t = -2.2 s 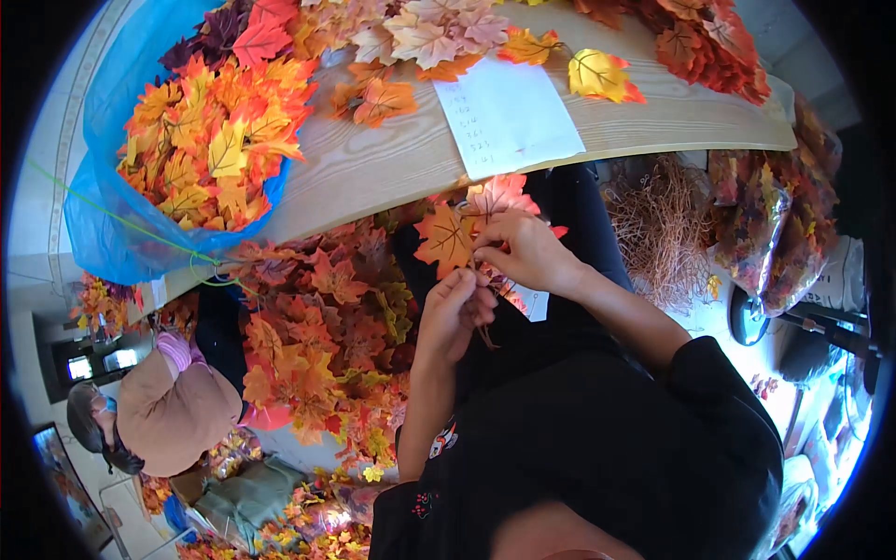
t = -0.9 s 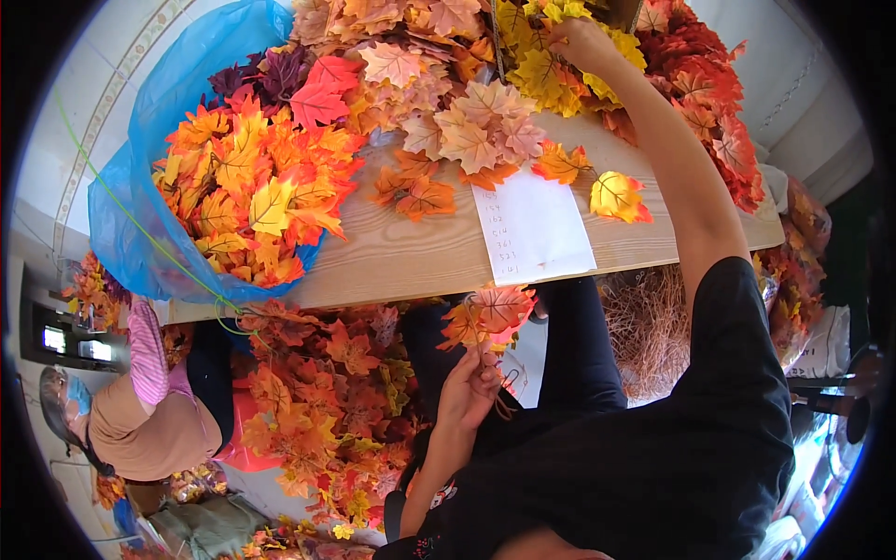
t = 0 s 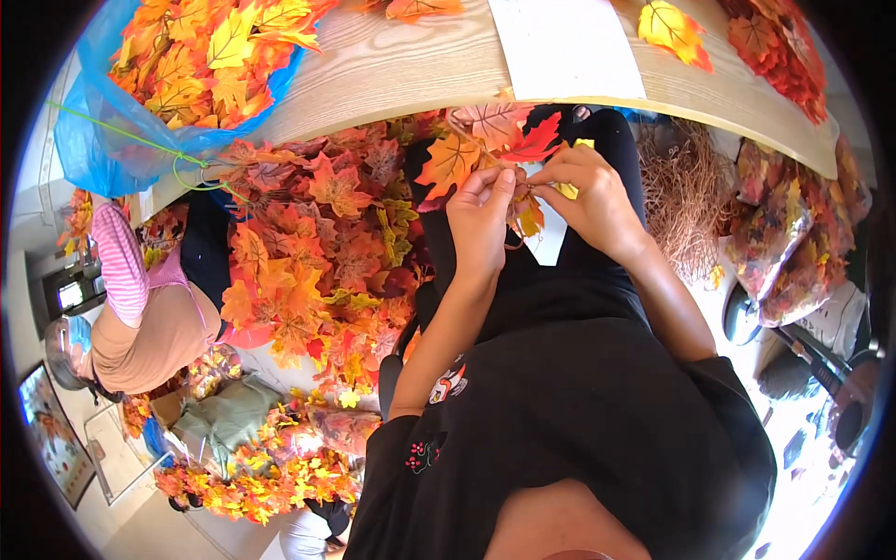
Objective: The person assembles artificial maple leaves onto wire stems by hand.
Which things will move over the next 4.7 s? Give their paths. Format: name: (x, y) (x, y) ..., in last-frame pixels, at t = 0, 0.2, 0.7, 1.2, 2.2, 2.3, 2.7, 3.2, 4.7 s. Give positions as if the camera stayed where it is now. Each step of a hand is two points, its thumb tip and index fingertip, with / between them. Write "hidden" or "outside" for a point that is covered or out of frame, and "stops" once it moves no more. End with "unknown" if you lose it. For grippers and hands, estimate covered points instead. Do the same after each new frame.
wire stem with artificial maple leaves: (501, 165) (498, 163) (497, 166) (493, 167) (491, 168) (491, 167) (494, 168) (498, 166) (534, 173)
yellow-green maple leaf sprig: (549, 193) (545, 198) (543, 195) (540, 198) (537, 201) (537, 202) (533, 212) (531, 219) (515, 144)
left hand: (507, 171)/(513, 170) (507, 175)/(511, 171) (515, 180)/(517, 178) (515, 181)/(517, 180) (509, 179)/(512, 180) (508, 180)/(513, 181) (516, 187)/(516, 185) (521, 188)/(523, 185) (504, 185)/(517, 180)

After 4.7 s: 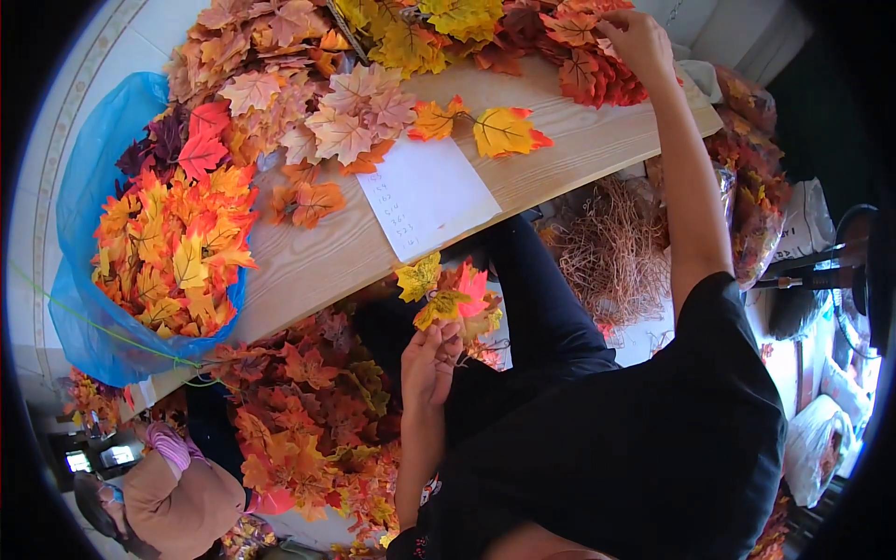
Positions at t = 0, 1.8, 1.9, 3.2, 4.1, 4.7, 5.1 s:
wire stem with artificial maple leaves: (452, 308) (425, 312) (424, 311) (409, 320) (443, 313) (435, 325) (436, 326)
yellow-green maple leaf sprig: (428, 291) (423, 275) (422, 274) (370, 328) (396, 301) hidden hidden
rust-red maple leaf sprig: (585, 28) (456, 365) (455, 364) hidden hidden hidden hidden
left hand: (432, 328)/(441, 319) (436, 324)/(444, 321) (438, 324)/(446, 321) (415, 319)/(422, 315) (436, 311)/(442, 302) (421, 322)/(428, 312) (423, 324)/(433, 316)
right hand: (608, 20)/(613, 16) (455, 332)/(461, 333) (456, 331)/(461, 334) (175, 142)/(178, 136) (466, 322)/(463, 317) (453, 337)/(449, 332) (452, 333)/(446, 324)

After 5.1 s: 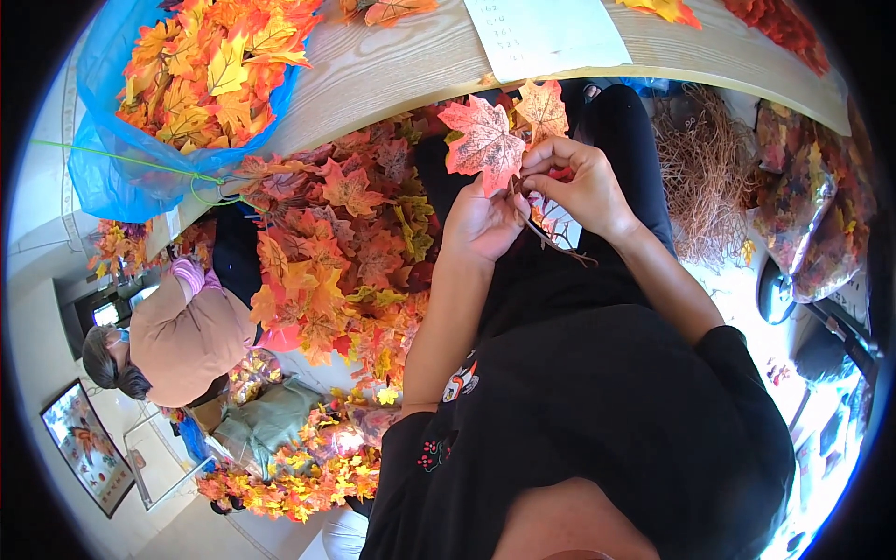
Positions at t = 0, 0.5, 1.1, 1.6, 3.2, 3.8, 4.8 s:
wire stem with artificial maple leaves: (515, 168) (518, 170) (487, 153) (490, 159) (501, 161) (521, 165) (531, 159)
yellow-green maple leaf sprig: hidden (469, 148) (438, 159) (443, 181) (440, 163) (482, 151) hidden
yellow and orange red-tipped leaf sprig: (658, 8) (658, 8) (658, 8) (658, 8) (658, 8) (658, 8) outside
left hand: (499, 161)/(514, 157) (514, 176)/(522, 163) (462, 184)/(482, 187) (490, 174)/(498, 176) (522, 169)/(520, 172) (536, 187)/(535, 163) (514, 189)/(525, 184)
right hand: (532, 181)/(528, 168) (535, 187)/(530, 166) (510, 142)/(511, 134) outside (539, 184)/(538, 177) (543, 160)/(549, 159) outside

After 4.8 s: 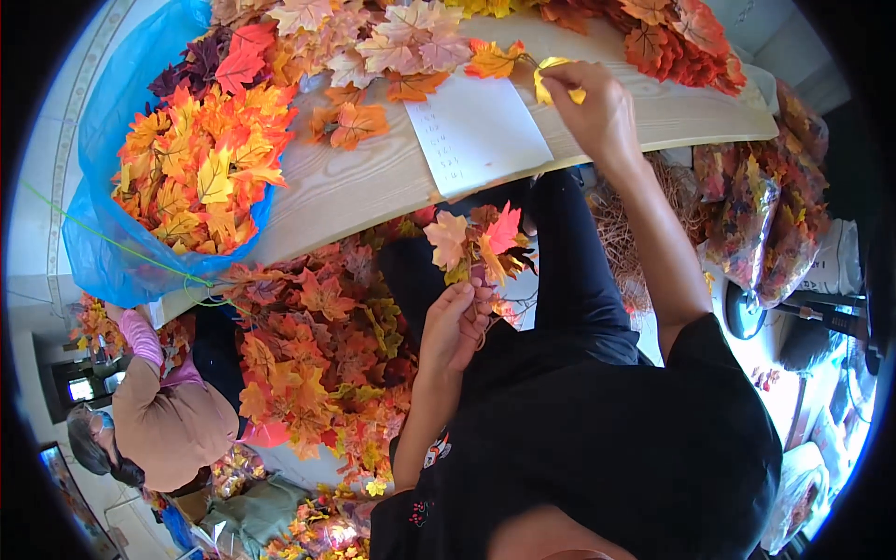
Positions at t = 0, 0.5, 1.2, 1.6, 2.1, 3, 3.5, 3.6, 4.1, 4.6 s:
wire stem with artificial maple leaves: (479, 259) (470, 251) (475, 248) (450, 239) (461, 252) (462, 255) (460, 251) (467, 249) (467, 262) (462, 257)
red-orange maple leaf sprig: hidden hidden outside (511, 261) (491, 259) (494, 261) (495, 262) (499, 257) hidden hidden
left hand: (467, 288)/(476, 282) (463, 287)/(470, 280) (458, 276)/(467, 271) (454, 261)/(460, 256) (465, 264)/(472, 259) (470, 271)/(476, 265) (479, 278)/(482, 272) (484, 283)/(484, 268) (472, 284)/(480, 282) (463, 268)/(472, 265)
right hand: (552, 82)/(550, 74) (492, 16)/(493, 14) (686, 5)/outside (537, 236)/(535, 229) (494, 275)/(493, 267) (494, 280)/(495, 272) (489, 280)/(490, 283) (490, 275)/(489, 279) (491, 230)/(491, 221) (539, 43)/(543, 35)

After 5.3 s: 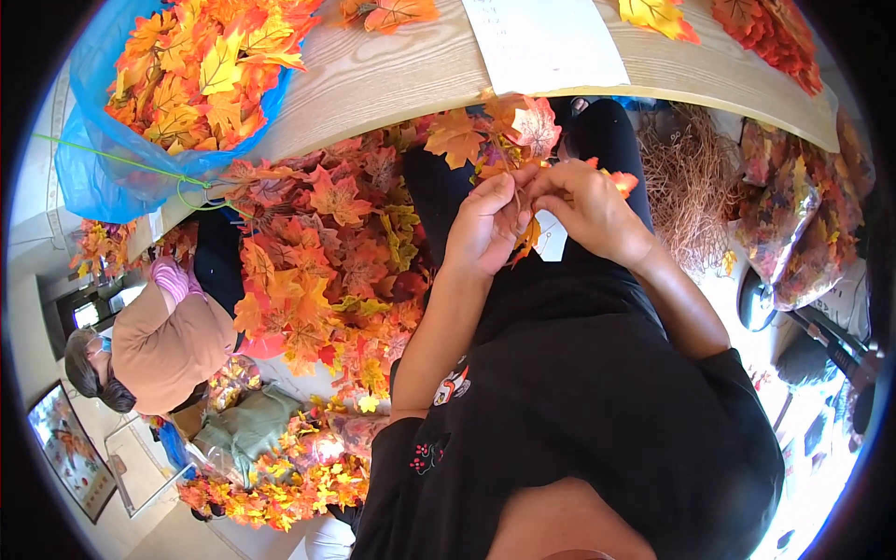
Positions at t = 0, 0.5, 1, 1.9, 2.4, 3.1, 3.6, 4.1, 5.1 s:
wire stem with artificial maple leaves: (504, 157) (504, 158) (512, 150) (498, 178) (493, 182) (493, 182) (488, 176) (502, 158) (500, 164)
yellow and orange red-tipped leaf sprig: (560, 207) (525, 238) (498, 177) (538, 169) (530, 176) (526, 172) (506, 154) (537, 138) (551, 145)
orange maple leaf sprig: hidden hidden (395, 8) (374, 6) (370, 10) outside (380, 11) (520, 185) (518, 210)
left hand: (507, 175)/(524, 170) (507, 180)/(524, 178) (529, 195)/(527, 181) (503, 201)/(500, 178) (499, 204)/(494, 182) (494, 200)/(494, 190) (470, 185)/(473, 182) (490, 179)/(492, 181) (477, 178)/(487, 172)
right hand: (546, 203)/(543, 197) (536, 196)/(534, 191) (531, 182)/(527, 182) (386, 4)/outside outside outside outside (526, 221)/(522, 213) (506, 199)/(502, 202)

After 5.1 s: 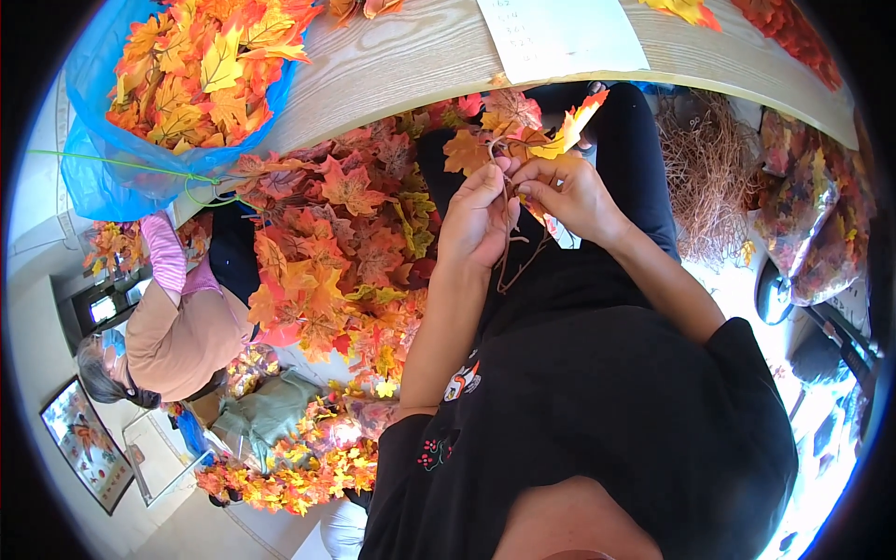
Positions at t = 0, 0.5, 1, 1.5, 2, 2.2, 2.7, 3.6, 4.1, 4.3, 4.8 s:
wire stem with artificial maple leaves: (515, 151) (515, 150) (520, 148) (529, 139) (522, 151) (490, 169) (506, 151) (530, 150) (530, 148) (526, 144) (540, 153)
yellow and orange red-tipped leaf sprig: (568, 132) (569, 130) (580, 127) (595, 103) (561, 111) (501, 130) (540, 114) (568, 135) (568, 136) (565, 137) hidden
bright red maple leaf sprig: hidden hidden hidden hidden outside outside outside (630, 173) (618, 161) (616, 171) (629, 128)
left hand: (492, 166)/(502, 160) (497, 168)/(511, 165) (511, 181)/(513, 164) (490, 202)/(486, 209) (513, 207)/(536, 207) (495, 189)/(509, 193) (514, 178)/(527, 184) (532, 166)/(537, 169) (535, 169)/(538, 169) (539, 175)/(541, 175) (549, 193)/(546, 185)
right hand: (523, 187)/(519, 190) (522, 184)/(518, 183) (524, 165)/(519, 163) (535, 142)/(529, 144) (535, 160)/(536, 158) (517, 147)/(527, 144) outside (566, 191)/(566, 182) (562, 187)/(558, 179) (560, 185)/(558, 178) (560, 156)/(565, 152)

